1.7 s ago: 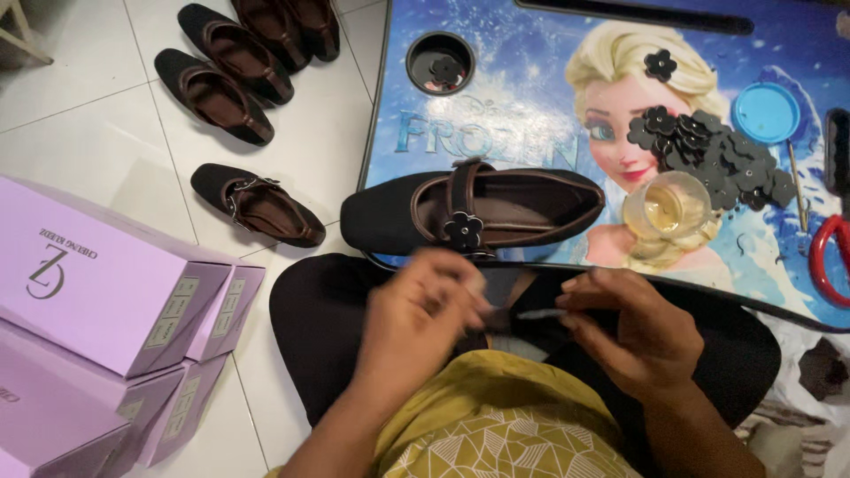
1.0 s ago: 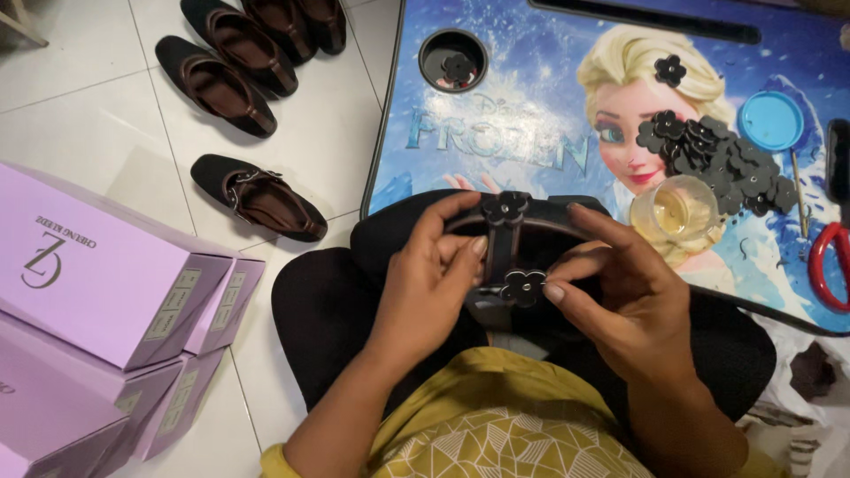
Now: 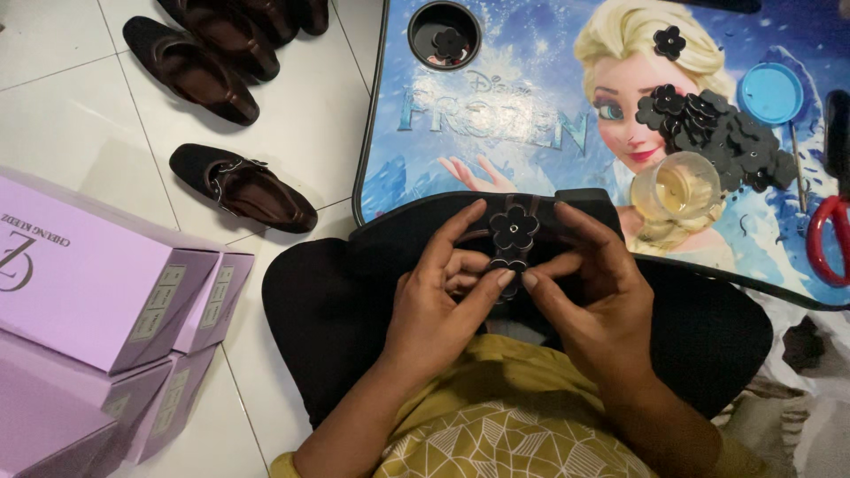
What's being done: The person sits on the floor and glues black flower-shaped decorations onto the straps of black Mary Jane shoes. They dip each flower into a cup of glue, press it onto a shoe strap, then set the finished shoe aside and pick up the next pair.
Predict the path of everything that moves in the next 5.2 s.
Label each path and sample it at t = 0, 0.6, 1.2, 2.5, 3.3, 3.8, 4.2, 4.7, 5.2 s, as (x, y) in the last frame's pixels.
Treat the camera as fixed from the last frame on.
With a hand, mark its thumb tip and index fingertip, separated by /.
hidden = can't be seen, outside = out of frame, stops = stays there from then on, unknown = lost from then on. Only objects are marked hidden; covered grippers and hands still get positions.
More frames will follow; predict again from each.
black Mary Jane shoe with flowers: (483, 236) (482, 237) (484, 239) (484, 224) (483, 195) (487, 194) (485, 186) (216, 447) outside
black flower decoration: (509, 276) (508, 277) (499, 276) (497, 242) (482, 160) hidden hidden hidden hidden
left hand: (504, 278)/(477, 204) (495, 268)/(478, 214) (502, 277)/(477, 216) (501, 242)/(473, 196) (466, 180)/(450, 137) (489, 228)/(452, 138) (499, 209)/(466, 127) (201, 450)/(164, 402) outside
right hand: (529, 281)/(563, 211) (532, 287)/(569, 211) (519, 297)/(558, 219) (519, 289)/(584, 234) (540, 266)/(622, 202) (493, 185)/(471, 146) (500, 168)/(479, 108) unknown

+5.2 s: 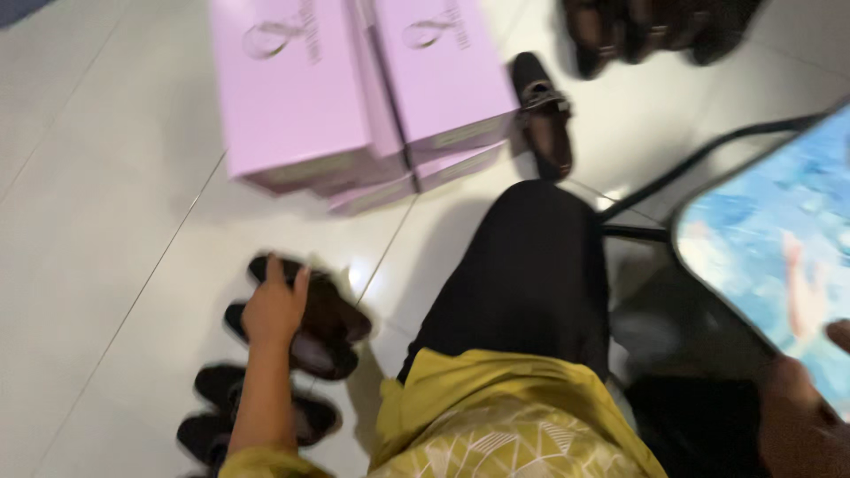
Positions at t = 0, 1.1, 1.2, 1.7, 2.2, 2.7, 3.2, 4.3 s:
black Mary Jane shoe with brown trim: (640, 24) (640, 24) outside outside outside outside stops
black Mary Jane shoe with brown trim: (590, 33) (590, 33) (595, 8) outside outside outside stops
black flower decoration: hidden hidden hidden hidden hidden hidden (830, 419) outside
left hand: (308, 263)/(274, 242) (683, 67)/outside (703, 52)/(661, 22) (734, 32)/(689, 5) (804, 239)/outside (823, 337)/outside (826, 420)/(832, 413) (847, 424)/outside
right hand: (761, 368)/outside (702, 348)/(795, 326) (680, 363)/(766, 343) (713, 373)/(806, 361) outside outside outside outside

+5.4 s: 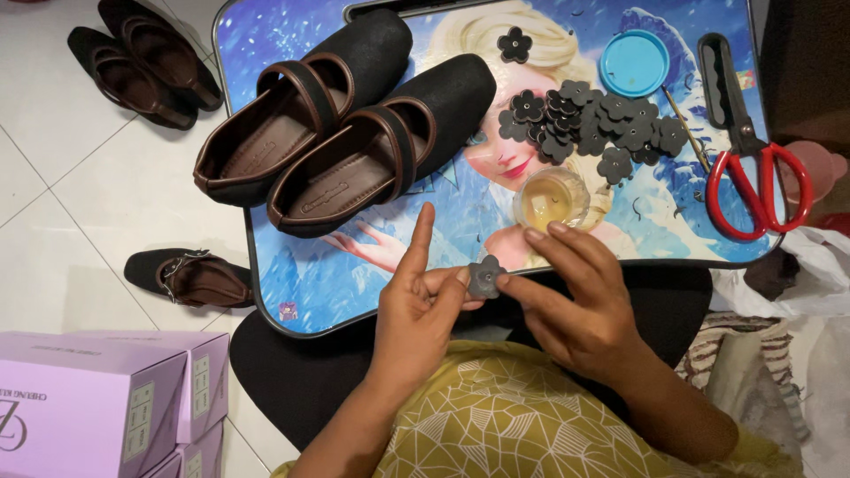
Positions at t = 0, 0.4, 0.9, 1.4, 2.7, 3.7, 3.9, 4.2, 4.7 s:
black Mary Jane shoe with brown trim: (381, 147) (381, 147) (378, 148) (381, 221) (389, 222) (363, 203) (359, 207) (378, 199) (338, 193)
black flower decoration: (486, 276) (496, 299) (455, 233) (396, 270) (401, 260) (396, 247) (394, 244) (393, 240) (368, 231)
left hand: (463, 277)/(423, 211) (475, 289)/(445, 218) (415, 187)/(392, 180) (406, 289)/(387, 263) (404, 264)/(393, 266) (401, 233)/(380, 244) (397, 237)/(367, 253) (411, 187)/(372, 170) (348, 198)/(312, 215)
right hand: (529, 299)/(507, 279) (517, 289)/(520, 263) (484, 241)/(492, 180) (421, 268)/(411, 196) (425, 266)/(420, 200) (525, 302)/(550, 242) (571, 272)/(610, 228) (637, 196)/(697, 133) (607, 175)/(649, 110)

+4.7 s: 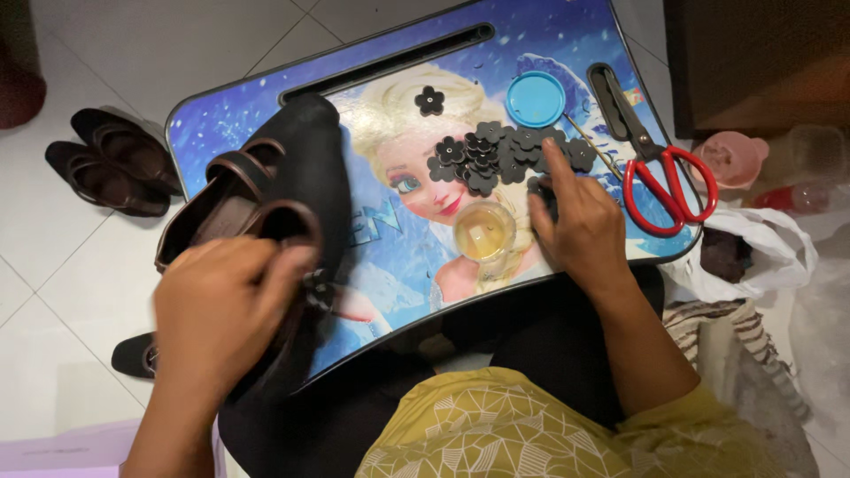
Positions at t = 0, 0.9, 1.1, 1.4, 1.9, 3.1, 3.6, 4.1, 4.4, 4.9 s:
black Mary Jane shoe with brown trim: (286, 259) (305, 303) stops
black flower decoration: (542, 191) (464, 316) (476, 315) (506, 332) (491, 350) (459, 319) (451, 326) (448, 329) (447, 332) (443, 342)
left hand: (293, 263)/(266, 282) (463, 332)/(445, 287) (465, 327)/(461, 283) (489, 342)/(486, 299) (482, 346)/(489, 336) (440, 330)/(415, 277) (434, 335)/(398, 280) (430, 339)/(396, 284) (425, 341)/(392, 286) (421, 350)/(389, 293)
right hand: (535, 198)/(551, 139) (489, 305)/(495, 230) (505, 307)/(533, 249) (538, 363)/(565, 296) (503, 284)/(518, 245) (489, 336)/(468, 317) (480, 341)/(455, 322) (482, 347)/(454, 326) (473, 360)/(451, 338) (473, 323)/(462, 307)

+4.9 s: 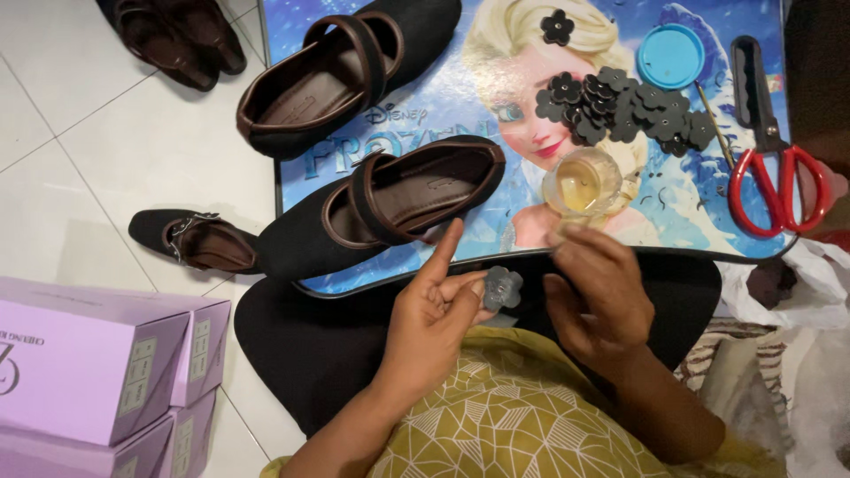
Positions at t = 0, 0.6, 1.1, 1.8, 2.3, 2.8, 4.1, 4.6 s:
black Mary Jane shoe with brown trim: (382, 207) (382, 207) (378, 201) (365, 205) (368, 206) (383, 218) stops
black flower decoration: (501, 288) (433, 290) (407, 245) (393, 231) (393, 232) (406, 255) stops
black flower decoration: hidden hidden hidden hidden hidden hidden (710, 142) (678, 199)
left hand: (478, 289)/(454, 226) (417, 285)/(408, 252) (402, 245)/(393, 228) (423, 249)/(399, 226) (415, 237)/(400, 224) (426, 262)/(396, 250) (442, 290)/(406, 270) (571, 289)/(574, 261)
right hand: (546, 274)/(551, 252) (482, 279)/(485, 226) (445, 237)/(448, 160) (438, 224)/(439, 151) (434, 227)/(432, 157) (518, 258)/(537, 188) (733, 152)/(829, 102) (697, 211)/(799, 159)

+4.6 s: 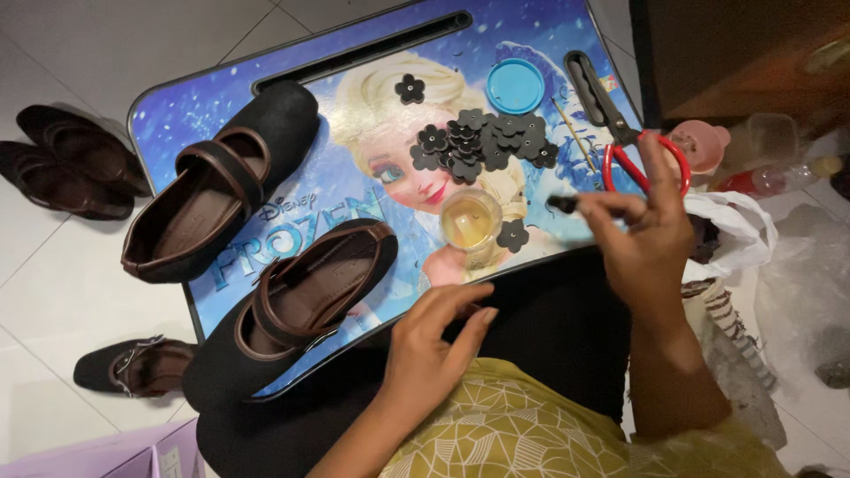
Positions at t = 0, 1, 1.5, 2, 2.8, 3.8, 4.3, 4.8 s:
black flower decoration: (563, 203) (430, 326) (443, 309) (444, 316) (439, 316) (382, 339) (312, 304) (310, 304)
left hand: (489, 318)/(484, 291) (428, 337)/(412, 296) (426, 320)/(410, 275) (426, 323)/(407, 275) (423, 321)/(400, 273) (359, 353)/(361, 323) (273, 308)/(254, 265) (312, 311)/(253, 259)
right hand: (582, 210)/(643, 144) (471, 273)/(488, 239) (489, 323)/(471, 305) (476, 325)/(454, 313) (477, 328)/(447, 312) (402, 329)/(373, 286) (330, 295)/(288, 231) (326, 296)/(267, 242)

